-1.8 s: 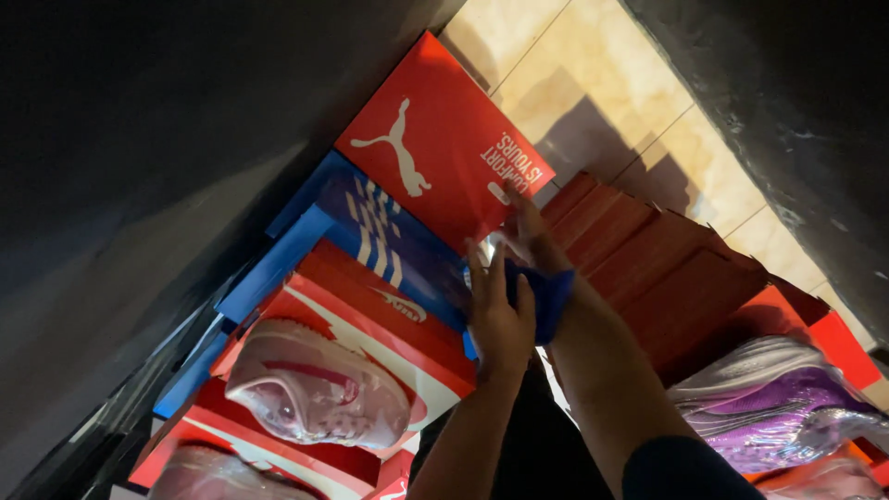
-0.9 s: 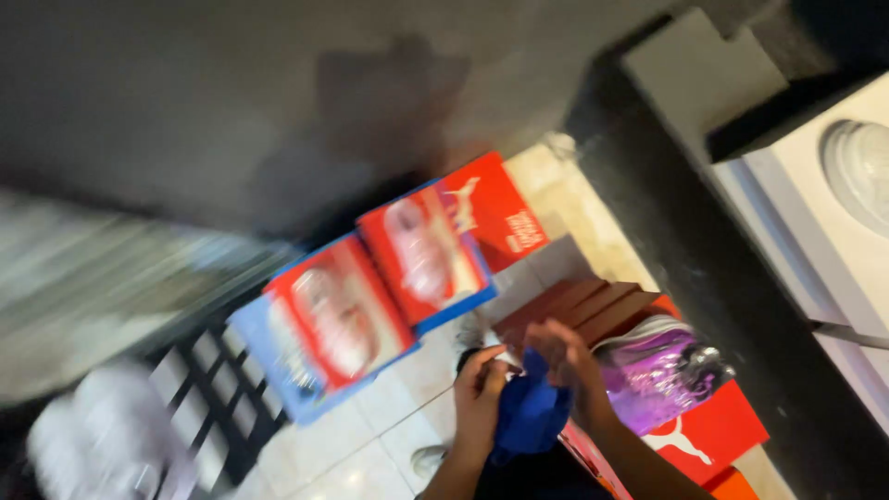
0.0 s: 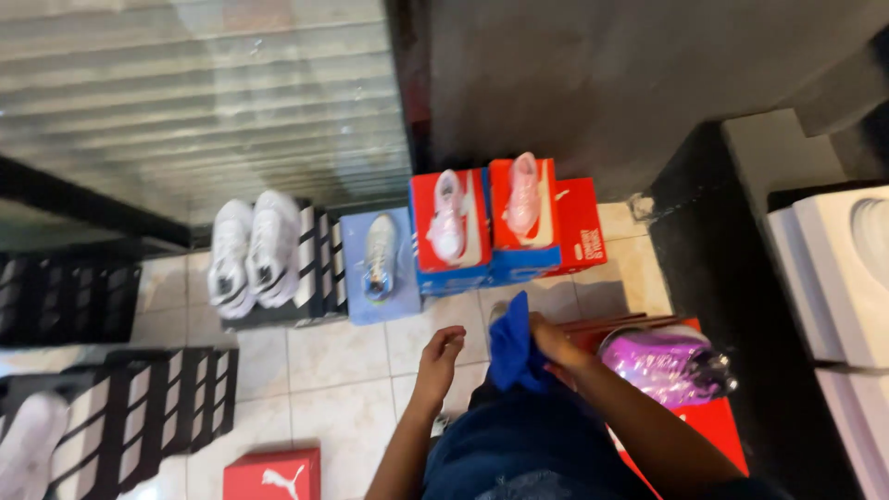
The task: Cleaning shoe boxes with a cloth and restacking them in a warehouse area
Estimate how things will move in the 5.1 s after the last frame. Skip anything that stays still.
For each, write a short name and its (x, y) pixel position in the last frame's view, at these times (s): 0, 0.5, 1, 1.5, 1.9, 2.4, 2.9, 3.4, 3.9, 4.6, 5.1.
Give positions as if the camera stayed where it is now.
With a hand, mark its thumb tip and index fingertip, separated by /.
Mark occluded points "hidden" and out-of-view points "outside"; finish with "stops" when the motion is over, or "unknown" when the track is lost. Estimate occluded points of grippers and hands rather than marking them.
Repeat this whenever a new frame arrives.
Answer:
blue cleaning cloth: (514, 347) (551, 281) (557, 278) (506, 316) outside outside outside outside (226, 495) outside (224, 499)
left hand: (458, 335)/(461, 326) (522, 257)/(493, 241) (531, 260)/(502, 243) (443, 349)/(437, 331) outside outside outside outside outside outside outside
right hand: (516, 311)/(505, 317) (555, 256)/(564, 245) (559, 249)/(565, 245) (500, 287)/(488, 287) outside outside (266, 496)/(248, 499) outside (257, 487)/(239, 499) (248, 499)/outside (258, 494)/outside

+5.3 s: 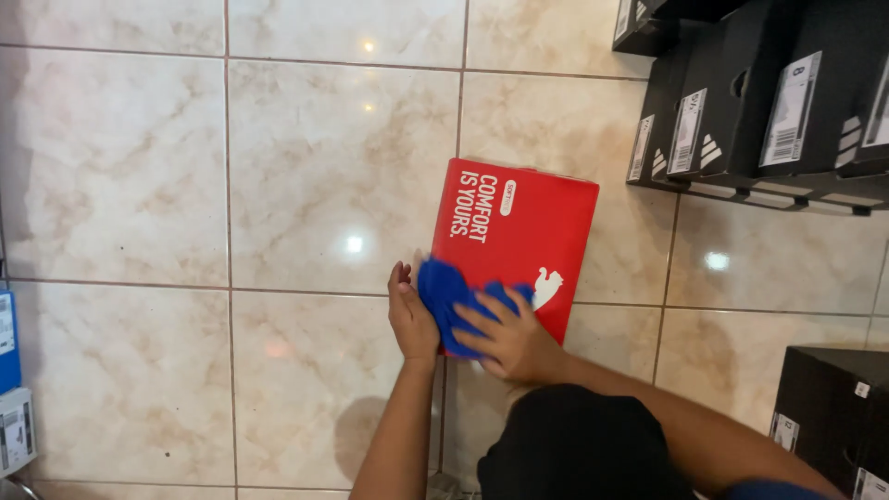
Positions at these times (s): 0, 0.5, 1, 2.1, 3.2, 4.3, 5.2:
blue cleaning cloth: (458, 303) (599, 178) (572, 297) (459, 270) (421, 243) (530, 209) (475, 285)
left hand: (401, 284)/(398, 263) (455, 277)/(431, 260) (451, 272)/(426, 258) (501, 276)/(490, 243) (427, 235)/(426, 236) (446, 274)/(425, 251) (425, 276)/(415, 249)
right hand: (480, 354)/(454, 329) (578, 196)/(583, 183) (562, 306)/(563, 288) (535, 242)/(555, 201) (533, 244)/(538, 215) (485, 168)/(501, 148) (463, 297)/(448, 277)

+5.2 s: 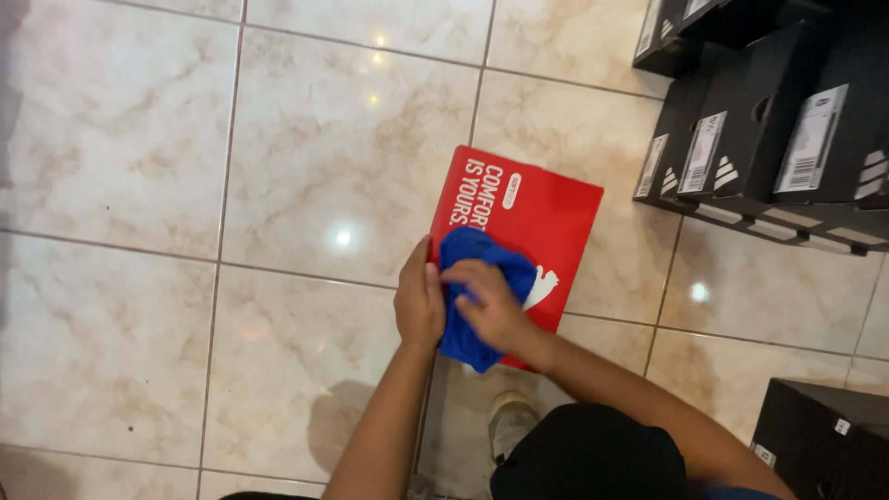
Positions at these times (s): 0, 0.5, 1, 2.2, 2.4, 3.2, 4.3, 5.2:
blue cleaning cloth: (479, 285) (526, 302) (418, 275) (412, 241) (405, 296) (381, 300) (350, 390) (314, 269)
red Puma shoe box: (514, 253) (500, 259) (519, 295) (516, 298) (510, 302) (506, 234) (373, 313) (377, 287)
left hand: (428, 270)/(421, 242) (514, 330)/(519, 294) (423, 285)/(394, 272) (399, 262)/(405, 255) (406, 295)/(406, 282) (364, 267)/(367, 228) (325, 404)/(325, 343) (257, 356)/(255, 328)
right hand: (466, 295)/(453, 273) (514, 196)/(535, 170) (565, 252)/(592, 238) (578, 270)/(596, 266) (577, 272)/(594, 266) (614, 270)/(629, 235) (440, 453)/(412, 320) (333, 310)/(308, 280)

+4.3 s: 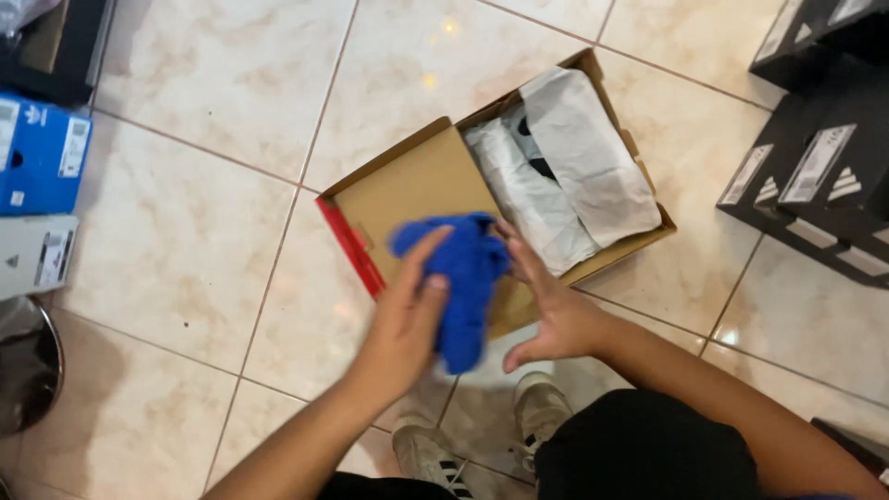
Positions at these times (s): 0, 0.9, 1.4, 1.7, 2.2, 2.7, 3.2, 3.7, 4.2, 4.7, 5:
blue cleaning cloth: (461, 278) (400, 190) (428, 182) (406, 270) (402, 278) (378, 247) (374, 192) (688, 304) (624, 298) (598, 305) (619, 355)
red Puma shoe box: (500, 208) (471, 209) (474, 213) (463, 211) (454, 217) (452, 215) (452, 219) (512, 196) (545, 167) (536, 161) (543, 171)
left hand: (437, 284)/(444, 230) (344, 252)/(340, 230) (347, 264)/(340, 240) (335, 264)/(326, 240) (326, 255)/(319, 230) (321, 255)/(311, 230) (316, 255)/(309, 230) (415, 223)/(421, 183) (508, 147)/(439, 123) (532, 166)/(479, 152) (502, 194)/(459, 167)
right hand: (508, 372)/(507, 242) (408, 234)/(393, 199) (425, 221)/(420, 186) (411, 307)/(400, 277) (413, 320)/(394, 290) (398, 288)/(375, 255) (396, 239)/(376, 203) (683, 280)/(665, 277) (633, 244)/(660, 226) (591, 261)/(609, 231) (606, 307)/(627, 270)

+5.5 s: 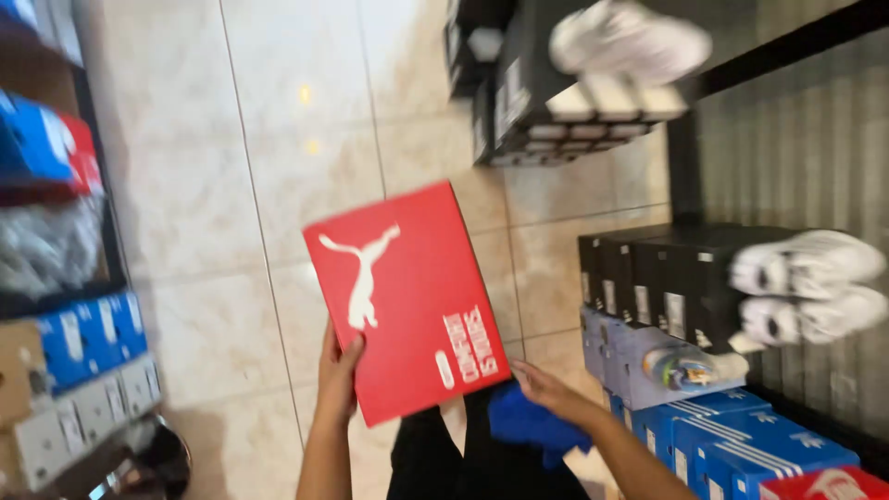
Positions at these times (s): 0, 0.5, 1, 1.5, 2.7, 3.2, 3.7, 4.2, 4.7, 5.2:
blue cleaning cloth: (535, 424) outside outside hidden outside outside outside outside outside outside
red Puma shoe box: (407, 301) outside outside outside outside outside outside outside outside outside
left hand: (362, 334)/(348, 299) outside/(665, 482) outside outside outside outside outside outside outside outside
right hand: (519, 386)/(505, 373) outside outside outside outside outside outside outside outside outside

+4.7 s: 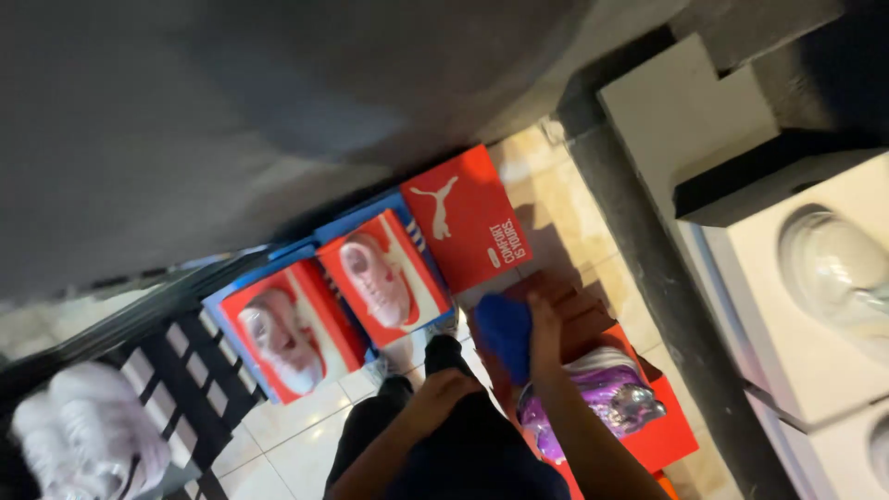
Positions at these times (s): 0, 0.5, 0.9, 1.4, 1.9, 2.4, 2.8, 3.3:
blue cleaning cloth: (504, 333) (329, 481) outside outside outside outside outside outside
left hand: (473, 385)/(474, 390) outside/(285, 466) outside outside outside outside outside outside
right hand: (532, 299)/(516, 308) (355, 460)/(338, 413) outside outside outside outside outside outside

